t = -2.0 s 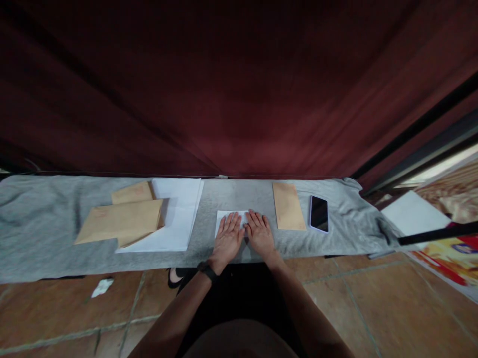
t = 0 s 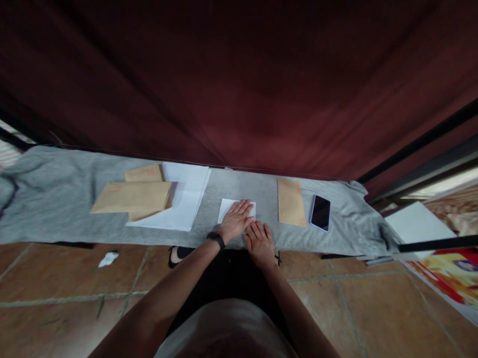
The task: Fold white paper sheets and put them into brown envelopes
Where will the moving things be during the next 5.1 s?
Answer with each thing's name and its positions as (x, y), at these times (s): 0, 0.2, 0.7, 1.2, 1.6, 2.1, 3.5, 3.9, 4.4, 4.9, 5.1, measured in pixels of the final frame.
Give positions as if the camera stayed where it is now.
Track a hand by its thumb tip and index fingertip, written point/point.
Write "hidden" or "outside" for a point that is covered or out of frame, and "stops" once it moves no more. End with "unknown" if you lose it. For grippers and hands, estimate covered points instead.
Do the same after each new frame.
left hand: (252, 219)/(253, 207) (241, 217)/(241, 205) (238, 220)/(237, 207) (238, 220)/(237, 207) (238, 220)/(236, 207) (236, 222)/(233, 208) (238, 222)/(236, 208) (244, 221)/(243, 207) (239, 223)/(237, 209) stops
right hand: (246, 237)/(246, 226) (248, 237)/(246, 225) (247, 226)/(246, 215) (253, 222)/(255, 211) (255, 215)/(255, 211) (256, 210)/(255, 208) (253, 216)/(256, 205) (255, 217)/(257, 205) (254, 216)/(257, 205) (243, 236)/(243, 221) (249, 235)/(250, 220)

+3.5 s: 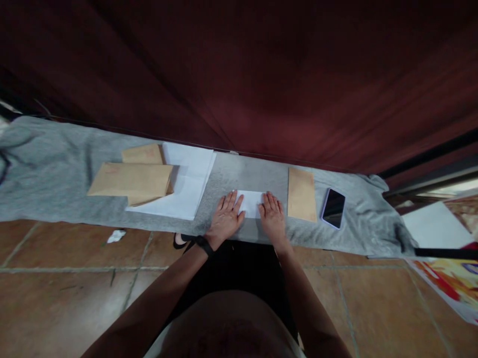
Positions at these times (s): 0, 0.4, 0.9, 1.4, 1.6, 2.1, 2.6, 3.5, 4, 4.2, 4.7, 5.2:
right hand: (260, 207)/(263, 195) (261, 208)/(264, 195) (261, 208)/(265, 195) (248, 228)/(249, 212) (254, 227)/(257, 212) (261, 225)/(266, 211) (261, 225)/(267, 211) (272, 203)/(276, 193) (241, 229)/(241, 214) (249, 230)/(251, 214) (260, 227)/(264, 212) (272, 208)/(268, 205)

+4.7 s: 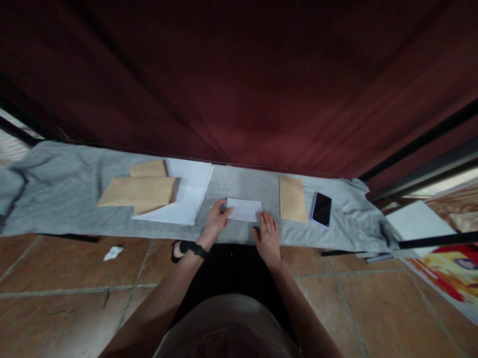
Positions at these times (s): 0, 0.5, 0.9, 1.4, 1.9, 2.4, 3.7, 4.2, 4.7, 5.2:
left hand: (232, 208)/(228, 202) (235, 207)/(235, 209) (232, 205)/(231, 211) (229, 206)/(230, 208) (228, 208)/(228, 204) (251, 221)/(247, 209) (240, 226)/(239, 210) (233, 224)/(236, 211) (232, 222)/(234, 210) (241, 223)/(243, 211)
right hand: (256, 229)/(259, 215) (265, 209)/(260, 207) (259, 204)/(256, 199) (244, 219)/(244, 209) (251, 219)/(252, 207) (253, 220)/(252, 208) (247, 227)/(247, 214) (257, 228)/(258, 214) (254, 227)/(255, 214) (251, 225)/(251, 214)

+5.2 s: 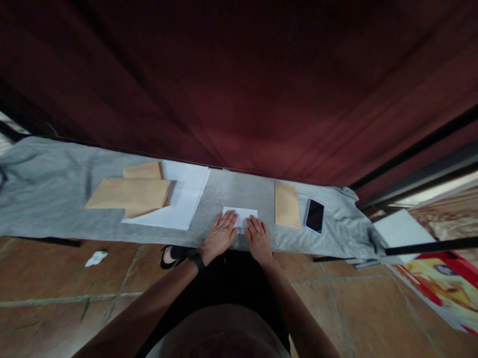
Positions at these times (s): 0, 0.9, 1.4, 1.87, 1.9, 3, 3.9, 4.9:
brown envelope: (129, 193) (129, 193) (129, 193) (129, 193) (129, 193) (130, 198) (137, 199) (207, 226)
left hand: (238, 229)/(239, 217) (233, 226)/(230, 211) (235, 230)/(233, 215) (213, 233)/(216, 217) (207, 229)/(210, 212) (142, 216)/(157, 186) (155, 212)/(164, 184) (221, 244)/(235, 215)
right hand: (247, 231)/(247, 220) (253, 225)/(257, 213) (241, 240)/(241, 225) (241, 241)/(241, 225) (241, 241)/(241, 225) (241, 241)/(241, 226) (241, 238)/(241, 225) (244, 238)/(243, 226)

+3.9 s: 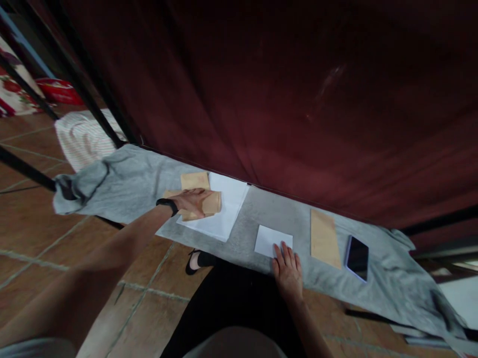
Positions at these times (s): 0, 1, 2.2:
brown envelope: (190, 203) (247, 241) (237, 223)
left hand: (202, 217)/(212, 192) (256, 263)/(274, 236) (247, 242)/(258, 213)
right hand: (275, 261)/(275, 247) (279, 262)/(277, 248) (279, 249)/(276, 237)

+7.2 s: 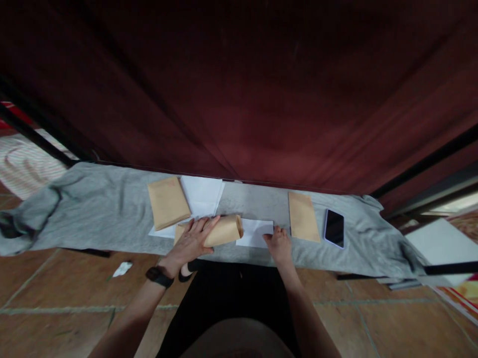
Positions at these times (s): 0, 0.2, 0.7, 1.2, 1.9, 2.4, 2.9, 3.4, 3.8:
folded white paper sheet: (255, 233) (255, 233) (269, 222) (260, 228) (261, 235) (256, 235) (253, 230) stops
brown envelope: (209, 233) (209, 233) (209, 233) (209, 234) (210, 236) (212, 235) (219, 236) (224, 235) (225, 235)
left hand: (211, 247)/(218, 218) (211, 247)/(218, 218) (212, 248)/(216, 218) (214, 251)/(218, 219) (217, 253)/(222, 219) (218, 253)/(225, 221) (224, 254)/(229, 222) (225, 252)/(231, 222) (226, 250)/(233, 222)
right hand: (268, 235)/(274, 230) (266, 236)/(272, 233) (283, 231)/(281, 228) (274, 233)/(272, 231) (270, 237)/(270, 236) (266, 235)/(265, 236) (253, 234)/(250, 239) (251, 235)/(248, 236) (254, 236)/(253, 235)

